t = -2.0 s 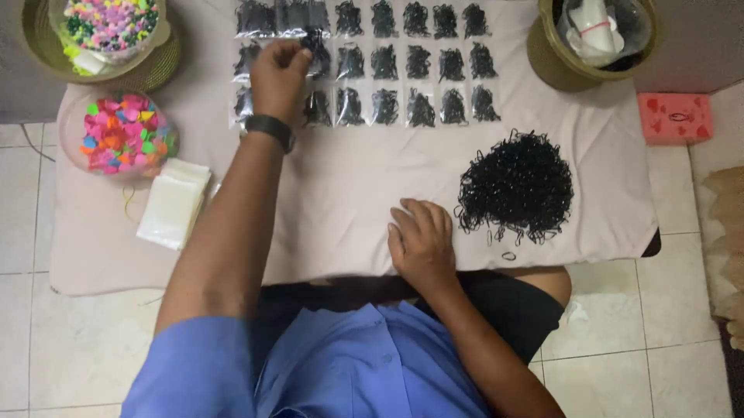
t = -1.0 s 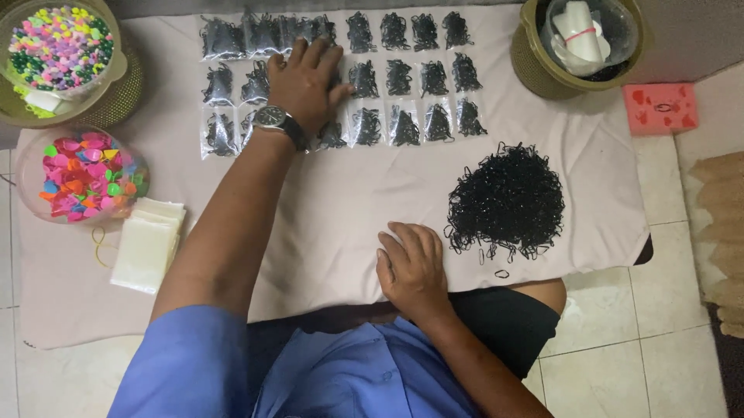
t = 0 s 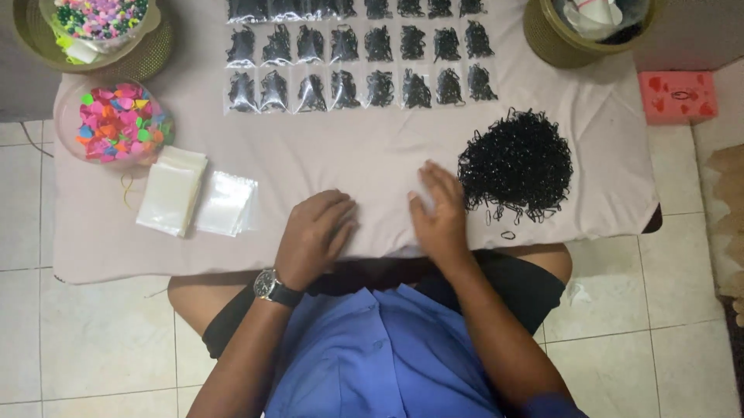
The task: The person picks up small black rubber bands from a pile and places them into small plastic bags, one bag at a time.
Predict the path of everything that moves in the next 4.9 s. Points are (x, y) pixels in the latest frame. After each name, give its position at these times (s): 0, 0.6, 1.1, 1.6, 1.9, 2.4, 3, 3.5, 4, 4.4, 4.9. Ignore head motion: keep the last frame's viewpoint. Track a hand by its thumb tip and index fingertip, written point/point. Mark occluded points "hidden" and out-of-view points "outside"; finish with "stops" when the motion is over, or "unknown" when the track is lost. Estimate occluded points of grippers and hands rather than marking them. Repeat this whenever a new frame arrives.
small clear plastic bag: (228, 202) (228, 202) (228, 202) (228, 202) (232, 205) (359, 228) (370, 226) (368, 217) (402, 203) (378, 193) (372, 169)
left hand: (352, 222)/(353, 202) (306, 231)/(305, 218) (240, 217)/(240, 207) (229, 213)/(229, 203) (215, 204)/(212, 193) (359, 206)/(359, 201) (364, 211)/(361, 201) (378, 228)/(362, 179) (411, 218)/(419, 175) (391, 200)/(391, 162) (386, 176)/(374, 139)
right hand: (413, 195)/(419, 173) (478, 204)/(489, 190) (495, 219)/(482, 214) (471, 207)/(461, 188) (469, 202)/(459, 191) (359, 217)/(361, 215) (375, 210)/(380, 209) (384, 218)/(369, 206) (407, 212)/(407, 191) (477, 214)/(474, 204) (486, 197)/(478, 185)

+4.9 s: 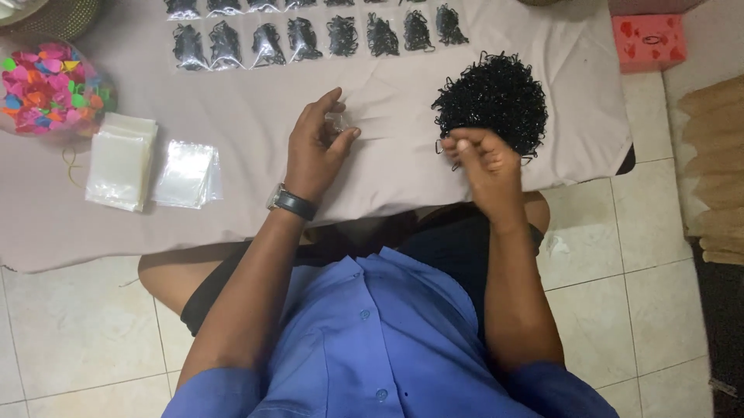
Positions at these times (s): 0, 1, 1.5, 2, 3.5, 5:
right hand: (460, 143)/(450, 132) (460, 122)/(472, 111) (433, 101)/(434, 95) (371, 102)/(374, 104) (374, 98)/(372, 97) (374, 91)/(367, 86)

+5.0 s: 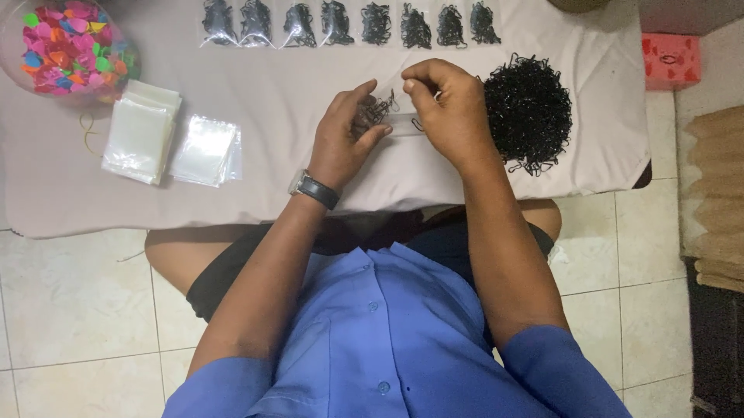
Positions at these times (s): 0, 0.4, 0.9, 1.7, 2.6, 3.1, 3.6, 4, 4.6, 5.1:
pinch of black rubber bands: hidden hidden hidden hidden (404, 85) (396, 102) hidden hidden hidden hidden
pinch of black rubber bands: hidden hidden hidden hidden hidden hidden hidden (488, 97) (393, 98) hidden
right hand: (410, 82)/(403, 76) (397, 110)/(402, 107) (423, 82)/(415, 79) (436, 90)/(435, 83) (409, 88)/(409, 82) (406, 92)/(403, 94) (479, 110)/(494, 98) (493, 101)/(492, 97) (405, 92)/(400, 88) (437, 82)/(430, 72)

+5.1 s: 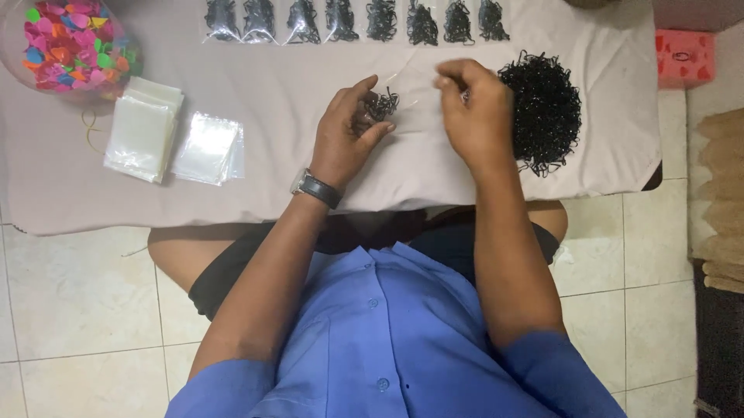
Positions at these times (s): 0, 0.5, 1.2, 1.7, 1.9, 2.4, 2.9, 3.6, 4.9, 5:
pinch of black rubber bands: hidden (500, 102) (398, 89) hidden hidden hidden hidden hidden hidden hidden
left hand: (391, 126)/(374, 79) (392, 128)/(377, 81) (392, 132)/(382, 83) (392, 129)/(378, 80) (392, 130)/(373, 76) (387, 122)/(379, 90) (388, 129)/(381, 88) (391, 133)/(382, 93) (381, 136)/(383, 94) (380, 137)/(385, 93)
right hand: (444, 80)/(437, 70) (500, 106)/(503, 107) (409, 91)/(406, 86) (425, 75)/(418, 66) (395, 113)/(401, 97) (396, 122)/(394, 108) (392, 125)/(394, 110) (394, 123)/(392, 113) (466, 113)/(475, 92) (475, 114)/(473, 98)

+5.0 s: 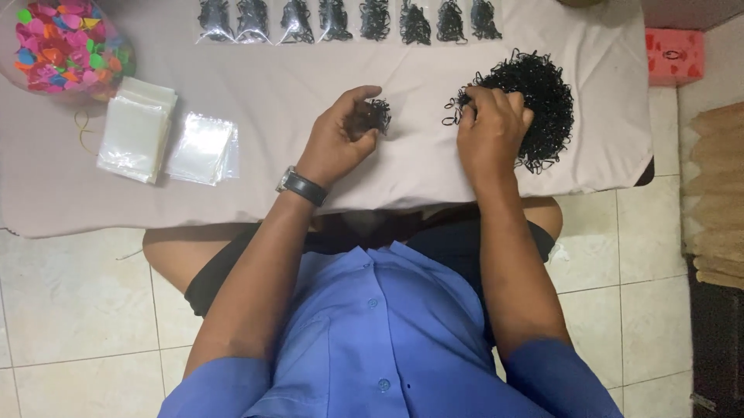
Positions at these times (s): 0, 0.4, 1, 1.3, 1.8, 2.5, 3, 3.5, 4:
small clear plastic bag: (375, 114) (371, 102) (373, 109) (378, 105) (379, 104) (382, 106) (386, 105) (384, 104) (382, 100)
pinch of black rubber bands: hidden (470, 94) (387, 85) (385, 95) hidden hidden hidden hidden hidden
left hand: (374, 134)/(378, 90) (369, 118)/(378, 66) (367, 128)/(375, 72) (368, 127)/(372, 68) (376, 121)/(373, 75) (376, 125)/(374, 81) (379, 123)/(374, 87) (376, 122)/(371, 84) (368, 111)/(366, 78)
right hand: (468, 111)/(466, 94) (472, 103)/(472, 91) (396, 84)/(393, 80) (413, 85)/(397, 72) (398, 103)/(396, 77) (405, 102)/(406, 62) (393, 122)/(399, 87) stops

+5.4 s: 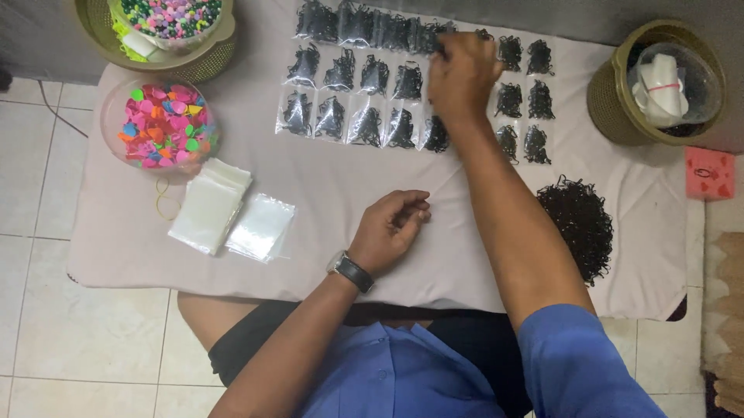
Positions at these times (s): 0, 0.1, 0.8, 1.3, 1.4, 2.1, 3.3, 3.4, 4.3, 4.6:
left hand: (420, 214)/(427, 197) (422, 214)/(427, 197) (421, 210)/(428, 192) (431, 211)/(434, 187) (442, 197)/(444, 170) (487, 105)/(479, 55) (484, 105)/(477, 54) (486, 113)/(479, 61) outside outside
right hand: (438, 56)/(440, 39) (415, 68)/(419, 47) (464, 168)/(468, 150) (478, 245)/(491, 227) (477, 252)/(491, 235) (488, 258)/(498, 242) (492, 257)/(500, 241) (492, 257)/(500, 241) (509, 254)/(518, 236) (572, 296)/(553, 283)

